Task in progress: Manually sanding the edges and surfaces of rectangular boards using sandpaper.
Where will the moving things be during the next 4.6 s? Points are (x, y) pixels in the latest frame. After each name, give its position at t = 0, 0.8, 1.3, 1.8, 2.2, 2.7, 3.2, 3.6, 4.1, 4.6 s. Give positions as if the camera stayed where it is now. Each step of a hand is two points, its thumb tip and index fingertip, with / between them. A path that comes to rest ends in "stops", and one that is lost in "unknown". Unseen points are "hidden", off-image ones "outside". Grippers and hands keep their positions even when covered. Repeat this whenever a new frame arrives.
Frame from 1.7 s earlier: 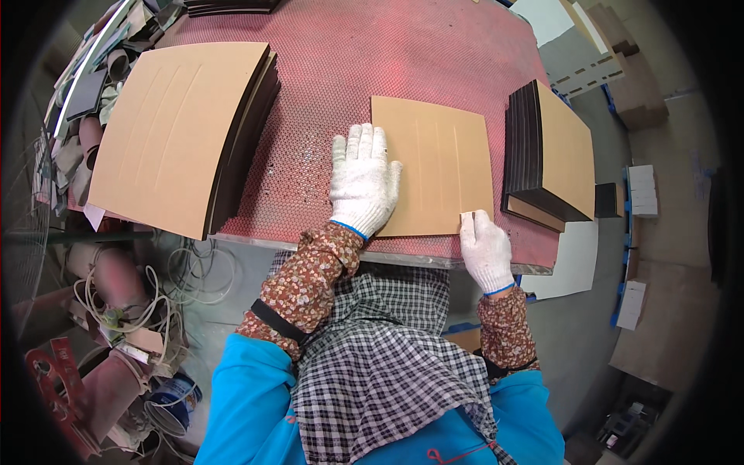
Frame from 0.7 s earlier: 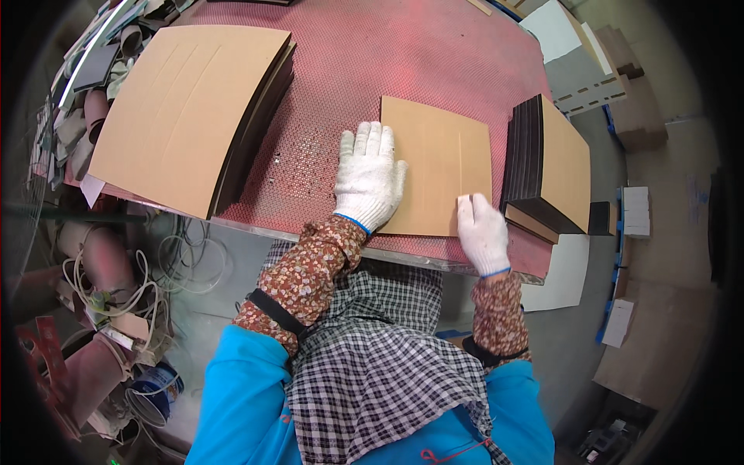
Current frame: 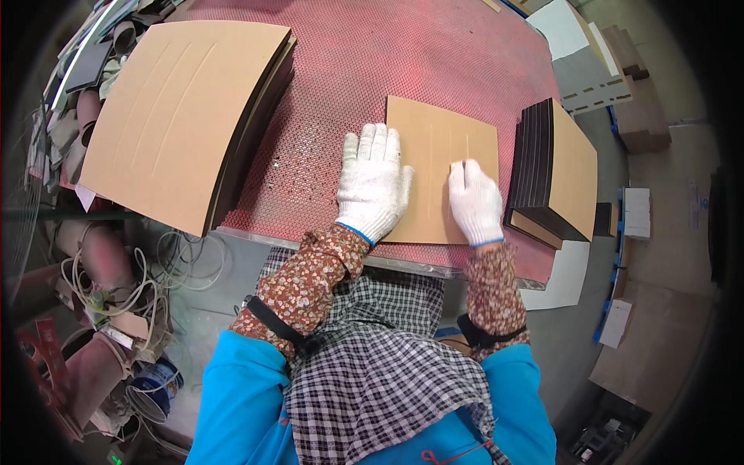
small folded sandpaper: (458, 166) (453, 230) (458, 139) (456, 194) (438, 218) (441, 127) (441, 186) (441, 185) (445, 128) (456, 198)
tan grooved board: (438, 171) hidden hidden (441, 171) (440, 171) (429, 172) (434, 169) (438, 168) (436, 174) (424, 187)
right hand: (457, 175)/(460, 173) (453, 229)/(459, 236) (456, 141)/(461, 148) (453, 195)/(459, 201) (436, 220)/(444, 226) (441, 129)/(448, 136) (441, 189)/(447, 196) (436, 195)/(443, 198) (448, 125)/(452, 133) (466, 188)/(461, 196)

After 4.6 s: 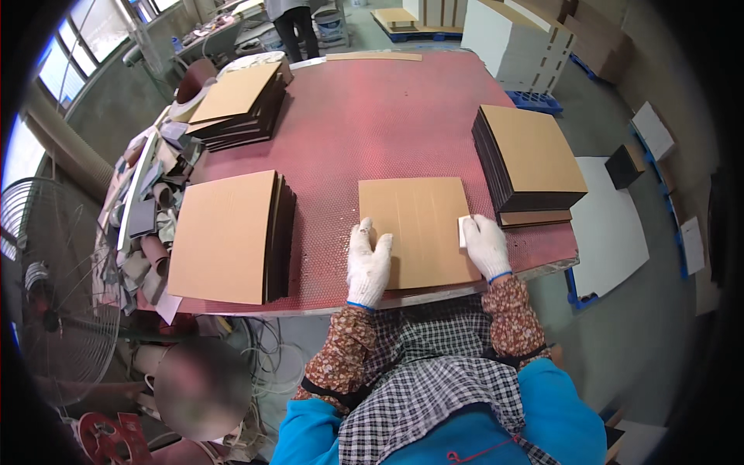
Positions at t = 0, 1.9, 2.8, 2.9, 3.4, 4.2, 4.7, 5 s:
small folded sandpaper: (464, 230) (285, 262) (592, 193) (582, 192) (567, 192) (502, 262) (500, 264) (520, 256)
tan grooved board: (417, 231) (215, 210) stops
stack of tan black-edged boards: (529, 152) (529, 152) (529, 152) (529, 152) (536, 157) (449, 221) (429, 230) (446, 220)
left hand: (386, 236)/(371, 223) (203, 293)/(215, 281) (446, 185)/(454, 201) (476, 158)/(484, 182) (475, 157)/(471, 139) (370, 241)/(376, 243) (373, 250)/(362, 229) (404, 245)/(387, 225)
right hand: (466, 218)/(470, 227) (285, 256)/(284, 266) (600, 190)/(590, 189) (595, 188)/(582, 187) (569, 193)/(565, 195) (514, 254)/(503, 256) (505, 265)/(504, 253) (523, 254)/(515, 245)

